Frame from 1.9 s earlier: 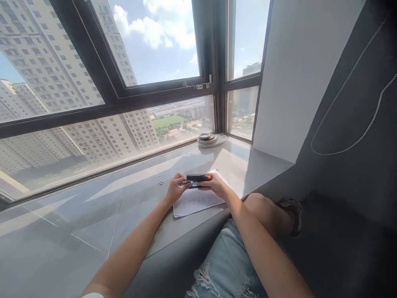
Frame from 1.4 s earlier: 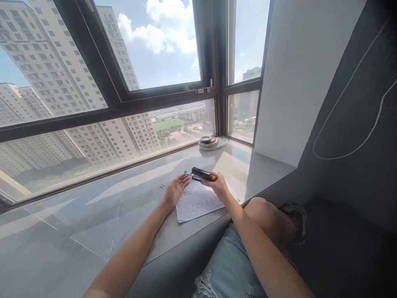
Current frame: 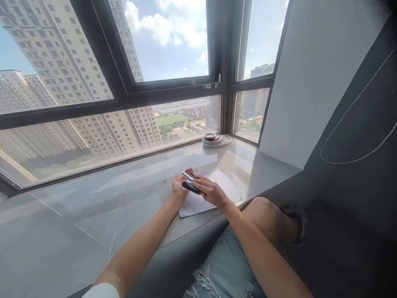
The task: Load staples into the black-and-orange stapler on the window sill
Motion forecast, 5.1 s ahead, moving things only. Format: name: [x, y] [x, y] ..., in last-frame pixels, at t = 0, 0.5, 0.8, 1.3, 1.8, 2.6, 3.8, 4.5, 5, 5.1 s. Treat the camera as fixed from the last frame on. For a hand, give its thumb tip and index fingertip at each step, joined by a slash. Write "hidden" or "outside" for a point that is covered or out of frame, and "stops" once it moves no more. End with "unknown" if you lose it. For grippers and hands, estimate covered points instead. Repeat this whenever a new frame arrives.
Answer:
black-and-orange stapler: [192, 185] [194, 186] [206, 175] [209, 179] [208, 182] [213, 184] stops
silver staple strip: hidden hidden [185, 187] hidden hidden hidden hidden hidden [209, 176] [210, 176]
left hand: [178, 173]/[187, 168] [178, 173]/[187, 168] [178, 173]/[187, 168] [188, 171]/[188, 179] [195, 177]/[196, 184] [186, 169]/[189, 177] [188, 171]/[193, 179] [192, 174]/[196, 181] [193, 174]/[200, 173] [193, 174]/[200, 173]
right hand: [204, 189]/[190, 183] [203, 189]/[189, 186] [205, 177]/[205, 171] [207, 181]/[207, 176] [204, 186]/[204, 181] [192, 194]/[186, 195] [193, 191]/[192, 192] [196, 188]/[193, 190] [210, 178]/[207, 179] [214, 175]/[211, 176]

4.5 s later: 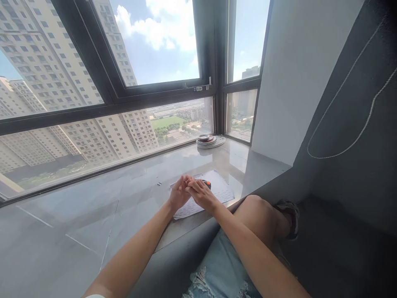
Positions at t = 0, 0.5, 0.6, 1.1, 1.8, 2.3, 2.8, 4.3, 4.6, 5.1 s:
silver staple strip: [159, 184] [159, 184] [159, 184] [159, 184] [159, 184] [159, 184] [160, 183] [178, 185] [181, 186] [182, 186]
left hand: [185, 176]/[190, 182] [186, 176]/[193, 175] [185, 176]/[193, 174] [180, 173]/[184, 177] [153, 187]/[154, 185] [158, 188]/[162, 183] [160, 185]/[162, 185] [180, 187]/[178, 187] stops
right hand: [190, 190]/[187, 192] [203, 179]/[200, 180] [207, 176]/[204, 177] [221, 160]/[218, 162] [220, 165]/[219, 169] [221, 164]/[219, 167] [220, 168]/[220, 171] [220, 169]/[217, 170] stops

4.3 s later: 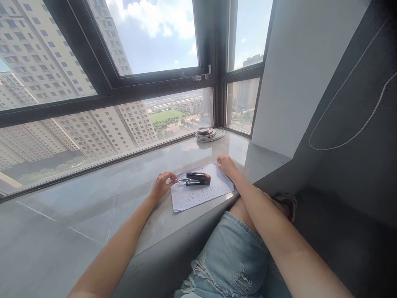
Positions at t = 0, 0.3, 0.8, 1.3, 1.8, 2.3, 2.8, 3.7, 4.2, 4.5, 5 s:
right hand: [220, 161]/[217, 163] [220, 164]/[217, 164] [219, 164]/[216, 165] [219, 163]/[215, 165] [218, 163]/[215, 165] [218, 163]/[215, 164] [218, 163]/[215, 164] [208, 183]/[208, 180] [208, 184]/[208, 179] stops

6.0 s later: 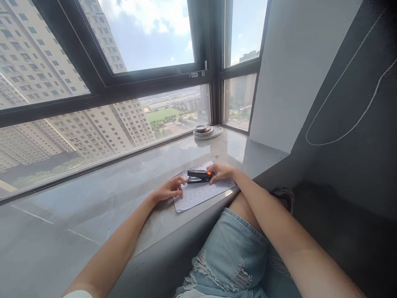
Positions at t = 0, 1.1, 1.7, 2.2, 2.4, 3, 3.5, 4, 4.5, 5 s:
black-and-orange stapler: [200, 176] [213, 170] [210, 167] [210, 167] [210, 167] [210, 167] [210, 167] [210, 167] [210, 167] [196, 175]
handwritten paper sheets: [202, 190] [202, 190] [202, 190] [206, 176] [197, 178] [151, 208] [183, 194] [197, 187] stops
left hand: [183, 193]/[183, 186] [169, 176]/[160, 182] [167, 176]/[158, 183] [164, 175]/[156, 182] [161, 173]/[153, 181] [98, 179]/[104, 191] [116, 176]/[116, 186] [152, 176]/[148, 184] [167, 186]/[161, 191] [171, 183]/[168, 190]
right hand: [209, 185]/[212, 180] [225, 177]/[228, 174] [220, 153]/[218, 154] [212, 161]/[207, 158] [206, 162]/[202, 157] [162, 180]/[160, 171] [189, 172]/[188, 161] [204, 160]/[202, 157] [204, 167]/[216, 172] [196, 173]/[201, 170]

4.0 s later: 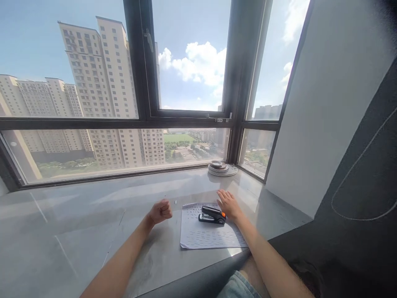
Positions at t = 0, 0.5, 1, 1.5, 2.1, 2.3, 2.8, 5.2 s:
left hand: [168, 202]/[160, 208] [180, 218]/[171, 220] [184, 215]/[178, 222] [182, 222]/[174, 221] [181, 221]/[172, 219] [182, 224]/[172, 223] [187, 221]/[185, 224] [198, 238]/[202, 216]
right hand: [218, 198]/[216, 194] [218, 206]/[230, 216] [209, 211]/[215, 209] [223, 200]/[232, 211] [232, 200]/[235, 210] [234, 196]/[233, 205] [226, 199]/[225, 204] unknown

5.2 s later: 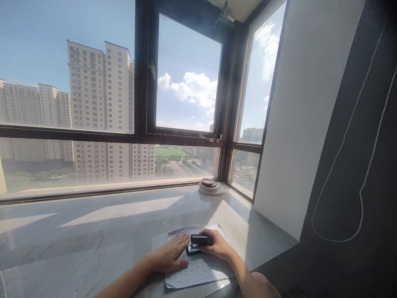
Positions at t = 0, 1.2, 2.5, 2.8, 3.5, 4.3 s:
left hand: [187, 268]/[193, 240] [184, 264]/[190, 239] [181, 258]/[188, 240] [183, 257]/[187, 234] [181, 228]/[186, 229] [184, 234]/[189, 232]

